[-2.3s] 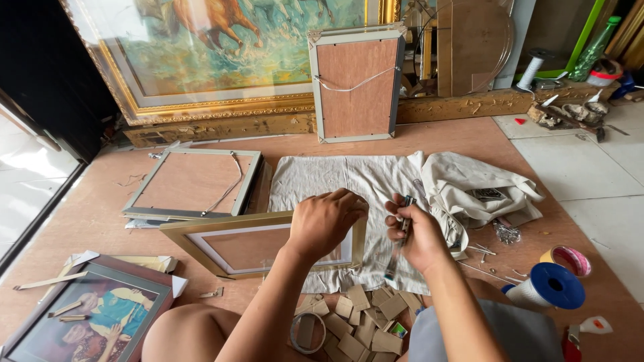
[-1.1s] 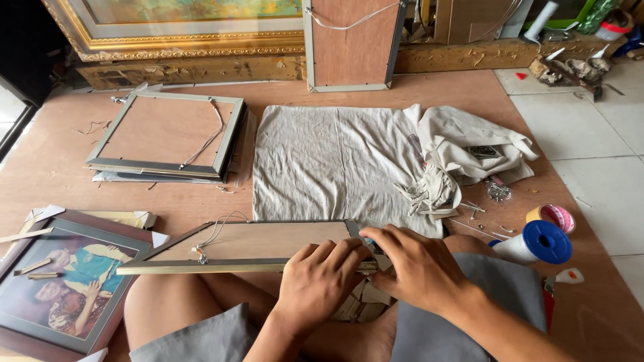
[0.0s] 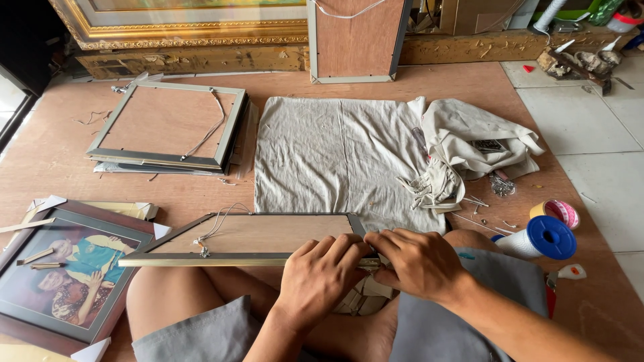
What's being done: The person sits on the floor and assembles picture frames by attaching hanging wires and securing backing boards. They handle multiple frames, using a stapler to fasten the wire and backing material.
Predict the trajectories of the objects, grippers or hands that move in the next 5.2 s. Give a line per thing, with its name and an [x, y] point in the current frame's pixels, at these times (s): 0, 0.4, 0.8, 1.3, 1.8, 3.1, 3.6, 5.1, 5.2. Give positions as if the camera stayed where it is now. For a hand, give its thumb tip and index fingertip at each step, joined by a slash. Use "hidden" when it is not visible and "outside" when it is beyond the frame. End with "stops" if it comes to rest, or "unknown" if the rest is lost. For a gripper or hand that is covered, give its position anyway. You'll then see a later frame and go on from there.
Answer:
gold picture frame with white mat: [252, 241] [249, 237] [243, 212] [254, 194] [255, 188] [266, 191] [262, 192] [248, 217] [248, 218]
metal stapler with blue tips: [370, 247] [379, 236] [409, 247] [405, 186] [398, 190] [384, 177] [383, 177] [360, 217] [359, 219]
cardboard corner piece: [369, 261] [366, 259] [359, 223] [364, 188] [365, 174] [361, 162] [364, 168] [362, 235] [362, 236]
left hand: [372, 264]/[361, 249] [366, 260]/[359, 246] [367, 228]/[353, 223] [359, 193]/[352, 187] [359, 176]/[352, 172] [364, 167]/[357, 159] [364, 176]/[358, 159] [358, 236]/[351, 219] [357, 237]/[349, 220]
right hand: [363, 272]/[368, 238] [365, 269]/[360, 221] [390, 214]/[391, 230] [379, 187]/[372, 180] [371, 177]/[364, 172] [368, 170]/[363, 153] [363, 171]/[361, 164] [366, 239]/[348, 212] [365, 243]/[348, 215]

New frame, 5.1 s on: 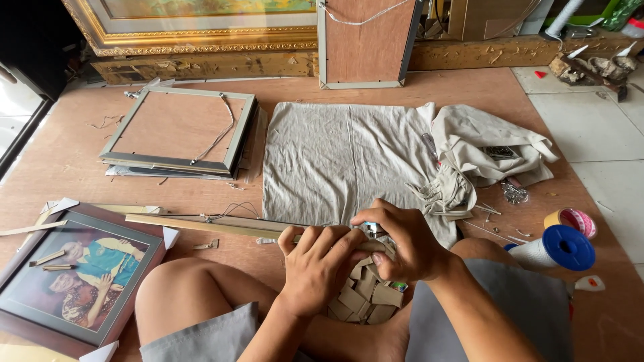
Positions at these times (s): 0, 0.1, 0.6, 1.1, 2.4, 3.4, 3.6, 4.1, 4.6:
gold picture frame with white mat: [257, 227] [257, 228] [258, 228] [259, 224] [279, 199] [294, 146] [291, 151] [287, 161] [283, 160]
metal stapler with blue tips: [370, 228] [369, 230] [371, 235] [374, 230] [410, 178] [441, 198] [411, 182] [388, 240] [426, 170]
cardboard corner piece: [372, 246] [372, 248] [374, 247] [374, 242] [384, 182] [151, 145] [171, 125] stops
cardboard corner piece: hidden hidden hidden hidden hidden hidden hidden [358, 251] [398, 166]
left hand: [368, 247]/[361, 230] [367, 248]/[359, 231] [370, 247]/[363, 229] [369, 242]/[373, 212] [290, 190]/[251, 171] [313, 113]/[262, 99] [326, 134]/[294, 111] [330, 141]/[298, 126] [345, 141]/[316, 117]
right hand: [376, 251]/[358, 222] [375, 255]/[357, 226] [374, 252]/[361, 229] [375, 247]/[361, 223] [395, 173]/[392, 173] [456, 161]/[457, 161] [392, 183]/[399, 174] [364, 270]/[353, 241] [404, 168]/[406, 172]

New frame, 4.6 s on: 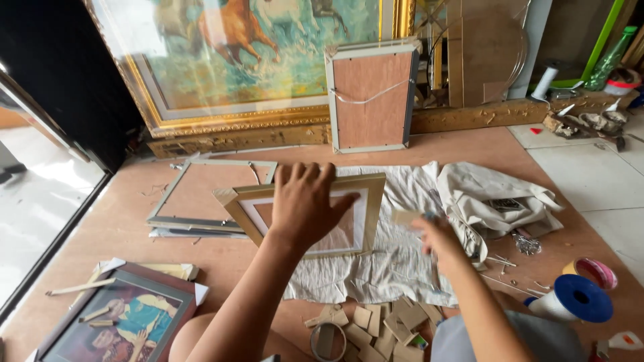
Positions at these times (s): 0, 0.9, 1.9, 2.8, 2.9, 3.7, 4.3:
gold picture frame with white mat: [307, 216] [315, 221] [319, 217] [320, 220] [319, 221] [313, 225] [301, 252]
metal stapler with blue tips: [431, 221] [395, 216] [398, 217] [383, 215] [383, 215] [403, 206] [420, 276]
cardboard corner piece: [225, 196] [231, 200] [239, 181] [239, 182] [239, 183] [231, 194] [214, 235]
cardboard corner piece: [406, 218] [374, 180] [382, 172] [381, 170] [381, 169] [378, 180] [390, 220]
left hand: [356, 199]/[332, 182] [376, 197]/[361, 181] [379, 177]/[359, 175] [379, 179]/[360, 176] [380, 179]/[360, 175] [381, 192]/[362, 178] [390, 233]/[390, 224]
right hand: [410, 220]/[414, 223] [384, 186]/[389, 187] [388, 184]/[391, 186] [372, 214]/[392, 181] [370, 214]/[392, 180] [388, 195]/[400, 181] [401, 234]/[414, 222]

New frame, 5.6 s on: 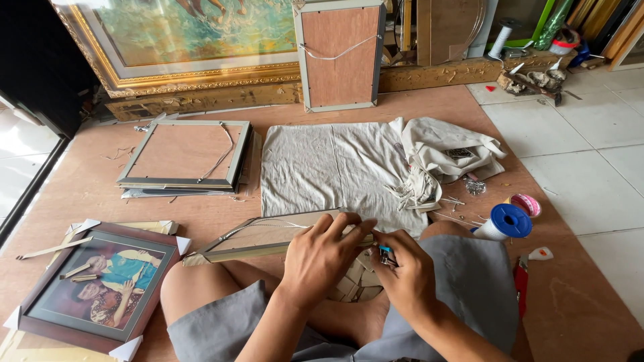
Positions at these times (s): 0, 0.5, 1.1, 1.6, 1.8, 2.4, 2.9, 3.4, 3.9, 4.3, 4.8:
gold picture frame with white mat: [277, 236] [272, 239] [274, 242] [273, 242] [272, 241] [270, 239] [256, 200] [271, 195] [276, 190] stops
metal stapler with blue tips: [385, 254] [387, 225] [368, 238] [364, 240] [363, 241] [360, 239] [377, 185] [370, 156] [374, 150] [377, 175] [366, 169]
cardboard corner piece: [194, 259] [195, 267] [193, 270] [192, 270] [191, 269] [186, 262] [176, 179] [182, 165] [191, 155] [195, 153] [194, 151]
cardboard corner piece: [366, 240] [365, 249] [363, 257] [363, 258] [362, 258] [357, 254] [340, 190] [342, 175] [345, 166] [348, 162] [345, 155]
left hand: [364, 244]/[371, 221] [363, 250]/[360, 237] [355, 255]/[358, 246] [355, 259]/[359, 244] [355, 260]/[357, 246] [350, 256]/[348, 244] [337, 194]/[328, 191] [342, 176]/[336, 172] [348, 159]/[338, 155] [345, 160]/[336, 153] [342, 158]/[334, 150]
right hand: [374, 248]/[371, 237] [379, 236]/[376, 217] [377, 263]/[359, 225] [370, 266]/[358, 227] [368, 263]/[361, 235] [359, 261]/[354, 234] [352, 187]/[349, 183] [346, 170]/[350, 169] [350, 159]/[358, 161] [356, 155]/[358, 160] [351, 162]/[347, 146]

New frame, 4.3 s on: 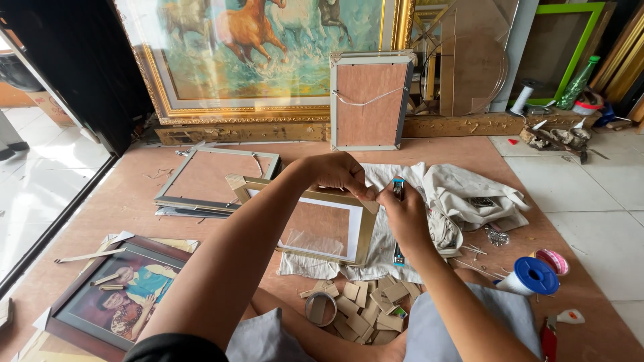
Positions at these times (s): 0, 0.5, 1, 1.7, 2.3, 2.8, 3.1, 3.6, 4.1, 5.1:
gold picture frame with white mat: [307, 221] [306, 221] [307, 220] [292, 230] [276, 254] [280, 259] [279, 261] [279, 260] [308, 227] [322, 200]
metal stapler with blue tips: [399, 216] [389, 209] [392, 194] [394, 206] [364, 259] [361, 273] [368, 272] [381, 270] [392, 219] hidden
cardboard corner piece: [235, 182] [235, 180] [238, 176] [222, 204] [207, 242] [208, 253] [208, 255] [208, 254] [227, 197] hidden
cardboard corner piece: [371, 202] [369, 195] [370, 193] [365, 229] [359, 272] [360, 287] [362, 289] [361, 285] [373, 221] hidden
left hand: [369, 200]/[360, 193] [366, 198]/[359, 189] [367, 190]/[367, 185] [362, 230]/[357, 219] [358, 275]/[351, 258] [360, 290]/[350, 268] [357, 288]/[357, 256] [357, 287]/[356, 258] [316, 211]/[305, 188] [280, 213]/[283, 207]
right hand: [380, 196]/[382, 201] [375, 202]/[373, 187] [367, 195]/[369, 187] [391, 200]/[392, 220] [363, 281]/[351, 251] [358, 292]/[351, 266] [361, 291]/[351, 268] [362, 293]/[357, 273] [383, 229]/[385, 208] [376, 224]/[369, 217]

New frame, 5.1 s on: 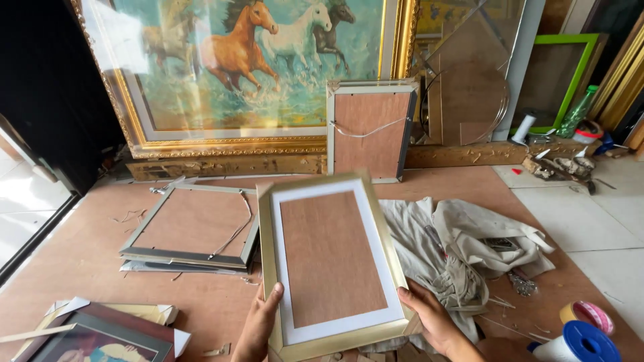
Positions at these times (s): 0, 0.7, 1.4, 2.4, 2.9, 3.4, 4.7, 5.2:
gold picture frame with white mat: [332, 261] [336, 270] [384, 239] [383, 205] [367, 144] [361, 135] stops
gray-edged frame with plywood back: [195, 223] [195, 223] [195, 223] [195, 223] [195, 223] [195, 223] [205, 224] [224, 219]
left hand: [280, 283]/[281, 268] [288, 289]/[297, 276] [259, 253]/[277, 245] [238, 231]/[255, 221] unknown
right hand: [399, 290]/[388, 277] [353, 326]/[342, 294] [410, 262]/[396, 257] [390, 205]/[390, 208] [399, 117]/[387, 128] [353, 168]/[337, 178] [245, 231]/[255, 235] [249, 213]/[249, 216]

